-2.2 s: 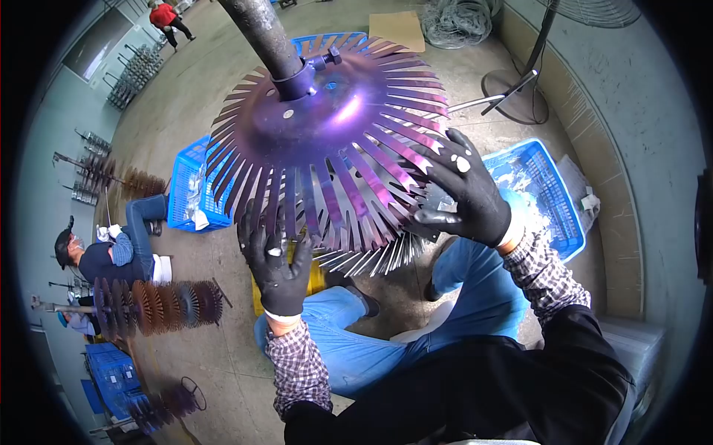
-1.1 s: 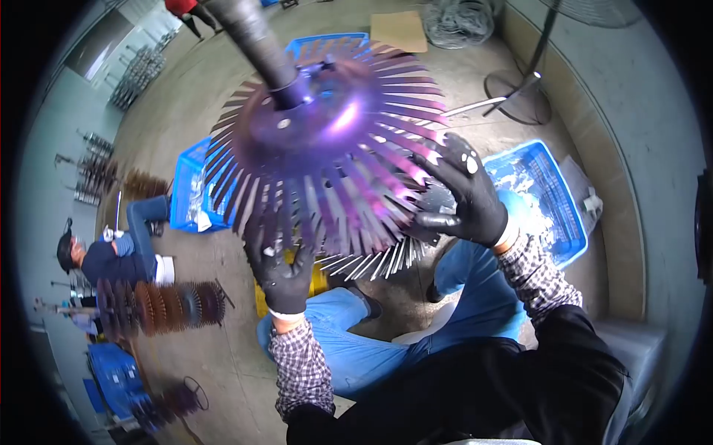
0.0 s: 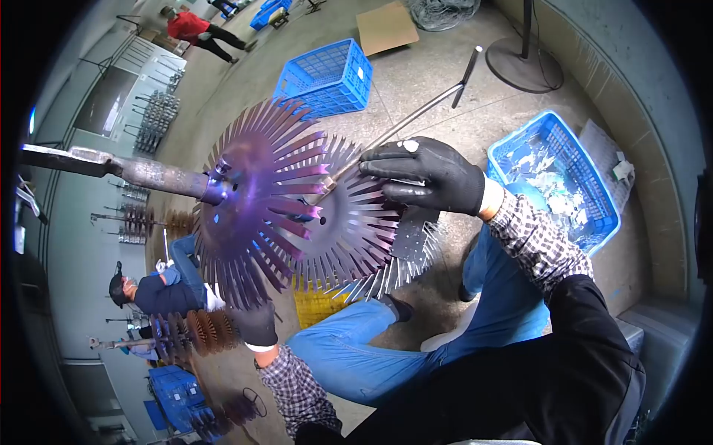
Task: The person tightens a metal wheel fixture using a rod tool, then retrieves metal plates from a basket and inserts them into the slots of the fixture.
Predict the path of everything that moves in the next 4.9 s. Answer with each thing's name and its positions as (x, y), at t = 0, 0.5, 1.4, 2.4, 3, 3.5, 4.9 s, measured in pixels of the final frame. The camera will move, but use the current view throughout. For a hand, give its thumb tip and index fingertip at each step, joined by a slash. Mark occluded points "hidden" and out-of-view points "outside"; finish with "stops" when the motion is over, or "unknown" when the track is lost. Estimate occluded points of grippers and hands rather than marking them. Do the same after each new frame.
purple slotted wheel rack fixture: (292, 206) (296, 203) (294, 201) (296, 202) (309, 197) (302, 195) (301, 195)
T-handle socket wrench: (407, 120) (394, 125) (419, 99) (435, 87) (510, 126) hidden hidden
left hand: (249, 282)/(243, 260) (288, 234)/(288, 209) (330, 212)/(292, 196) (332, 214)/(293, 198) (314, 200)/(290, 198) (308, 204)/(292, 207) (308, 224)/(304, 193)
right hand: (396, 184)/(374, 160) (455, 82)/(444, 67) (432, 50)/(437, 79) (434, 48)/(443, 72) (562, 133)/(546, 155) (543, 283)/(537, 294) (430, 262)/(409, 246)

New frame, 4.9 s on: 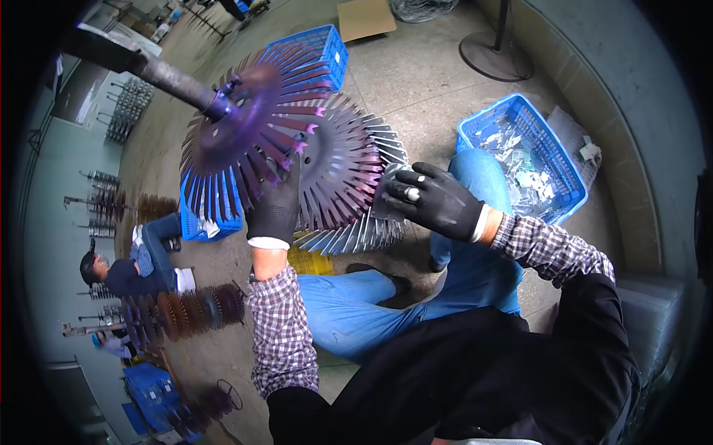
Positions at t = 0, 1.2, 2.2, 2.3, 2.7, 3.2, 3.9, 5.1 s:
purple slotted wheel rack fixture: (284, 150) (285, 146) (284, 151) (283, 150) (277, 157) (277, 168) (278, 195) (280, 186)
flat notched metal plate: (390, 195) (398, 141) (384, 135) (382, 133) (386, 144) (389, 145) (397, 153) (398, 156)
left hand: (289, 179)/(287, 148) (280, 186)/(285, 150) (290, 172)/(273, 162) (290, 167)/(276, 152) (268, 181)/(269, 160) (282, 191)/(279, 161) (274, 205)/(259, 186) (277, 200)/(263, 172)
right hand: (410, 210)/(390, 194) (414, 143)/(408, 146) (399, 141)/(399, 141) (398, 140)/(398, 139) (405, 156)/(395, 143) (410, 157)/(391, 125) (416, 165)/(391, 133) (416, 167)/(392, 139)

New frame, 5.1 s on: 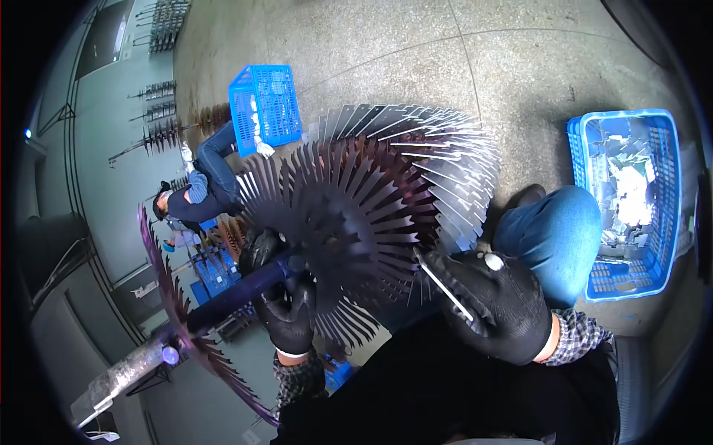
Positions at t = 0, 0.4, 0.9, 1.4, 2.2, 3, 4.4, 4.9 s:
purple slotted wheel rack fixture: (295, 256) (289, 256) (286, 238) (306, 209) (297, 229) (299, 243) (282, 240) (259, 309)
flat notched metal plate: (442, 287) (442, 279) (439, 267) (444, 270) (447, 277) (455, 278) (437, 272) (422, 275)
left hand: (293, 275)/(271, 244) (283, 267)/(260, 247) (298, 258)/(292, 254) (314, 242)/(303, 231) (325, 254)/(295, 249) (322, 260)/(291, 254) (298, 257)/(277, 260) (340, 338)/(328, 325)
right hand: (460, 306)/(441, 264) (451, 303)/(438, 270) (450, 292)/(447, 267) (451, 291)/(454, 273) (449, 290)/(451, 274) (453, 285)/(456, 271) (439, 290)/(457, 276) (431, 299)/(442, 279)

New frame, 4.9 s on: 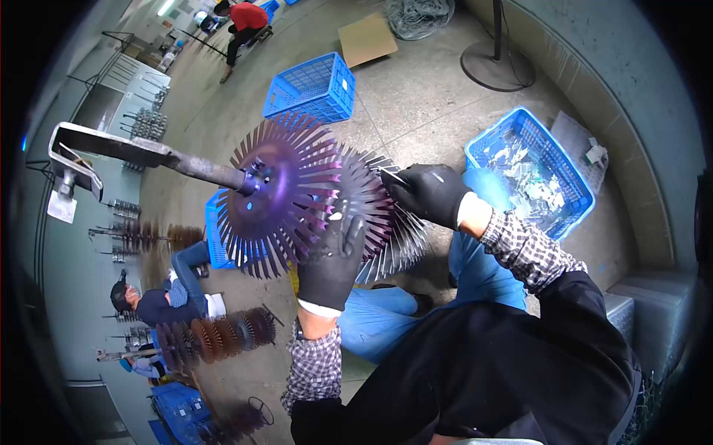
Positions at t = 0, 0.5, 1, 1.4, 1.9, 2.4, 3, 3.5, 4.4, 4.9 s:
purple slotted wheel rack fixture: (303, 200) (303, 197) (303, 198) (303, 204) (302, 201) (305, 200) (302, 208) (301, 202) (283, 213) (288, 209)
left hand: (356, 226)/(350, 203) (367, 211)/(367, 186) (361, 208)/(358, 175) (357, 213)/(358, 184) (354, 209)/(349, 185) (354, 202)/(355, 182) (288, 241)/(280, 222) (283, 194)/(271, 190) (260, 209)/(251, 200) (266, 223)/(257, 210)
right hand: (402, 189)/(404, 185) (404, 190)/(400, 182) (399, 186)/(397, 177) (397, 185)/(399, 178) (396, 184)/(400, 180) (397, 185)/(396, 176) (444, 182)/(438, 168) (452, 176)/(446, 166) (441, 183)/(436, 172) (380, 279)/(381, 233)

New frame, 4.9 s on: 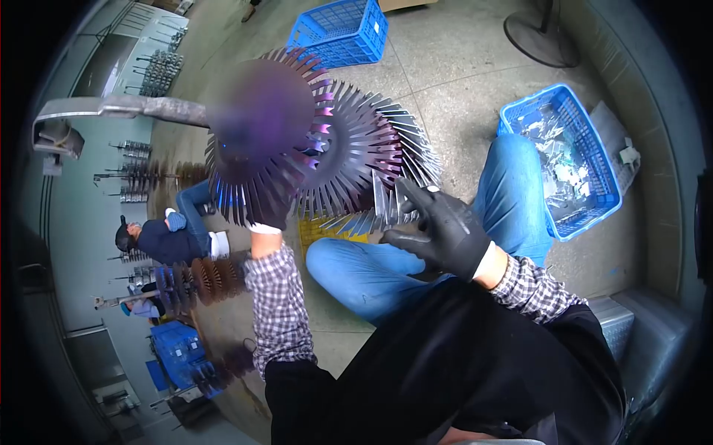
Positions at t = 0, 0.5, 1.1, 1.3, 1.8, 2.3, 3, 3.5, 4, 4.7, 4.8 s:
flat notched metal plate: (384, 200) (380, 190) (390, 186) (387, 192) (385, 193) (389, 190) (383, 197) (375, 195) (372, 193) (391, 185) (391, 185)
left hand: (276, 159)/(267, 144) (354, 199)/(357, 174) (363, 197)/(364, 172) (349, 202)/(358, 178) (349, 202)/(358, 175) (357, 206)/(362, 176) (359, 203)/(363, 180) (358, 206)/(364, 177) (352, 205)/(365, 177) (276, 172)/(280, 151) (274, 164)/(278, 142)
right hand: (399, 236)/(407, 183) (371, 213)/(388, 181) (384, 204)/(390, 190) (383, 208)/(387, 195) (381, 210)/(383, 199) (386, 212)/(382, 195) (378, 215)/(384, 205) (377, 216)/(383, 205) (369, 213)/(380, 200) (488, 182)/(494, 157) (518, 167)/(525, 143)

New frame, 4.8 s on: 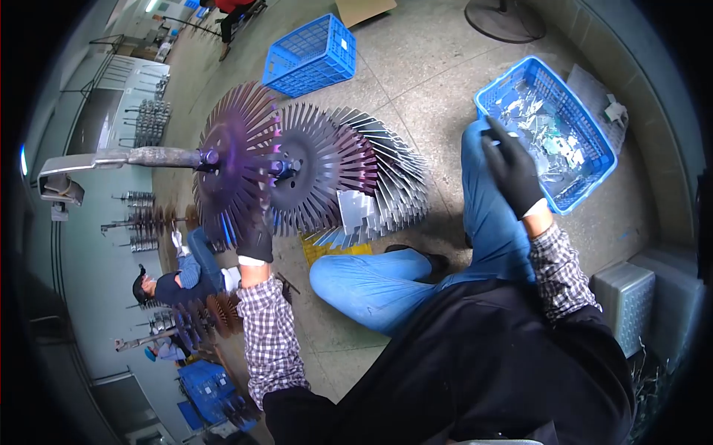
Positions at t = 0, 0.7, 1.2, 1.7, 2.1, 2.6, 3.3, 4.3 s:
purple slotted wheel rack fixture: (278, 169) (294, 164) (283, 162) (297, 160) (291, 162) (294, 153) stops
flat notched metal plate: hidden hidden hidden (558, 162) (573, 150) (446, 212) (434, 161) (396, 157)
left hand: (259, 193)/(258, 172) (255, 165)/(268, 162) (263, 166)/(264, 165) (263, 152)/(273, 150) (255, 193)/(248, 180) (427, 243)/(427, 228) (343, 216)/(335, 193) (331, 182)/(327, 155)
right hand: (490, 148)/(493, 122) (553, 179)/(559, 165) (542, 170)/(552, 160) (571, 159)/(570, 164) (584, 148)/(582, 154) (488, 209)/(480, 186) (438, 189)/(439, 186) (398, 173)/(410, 171)

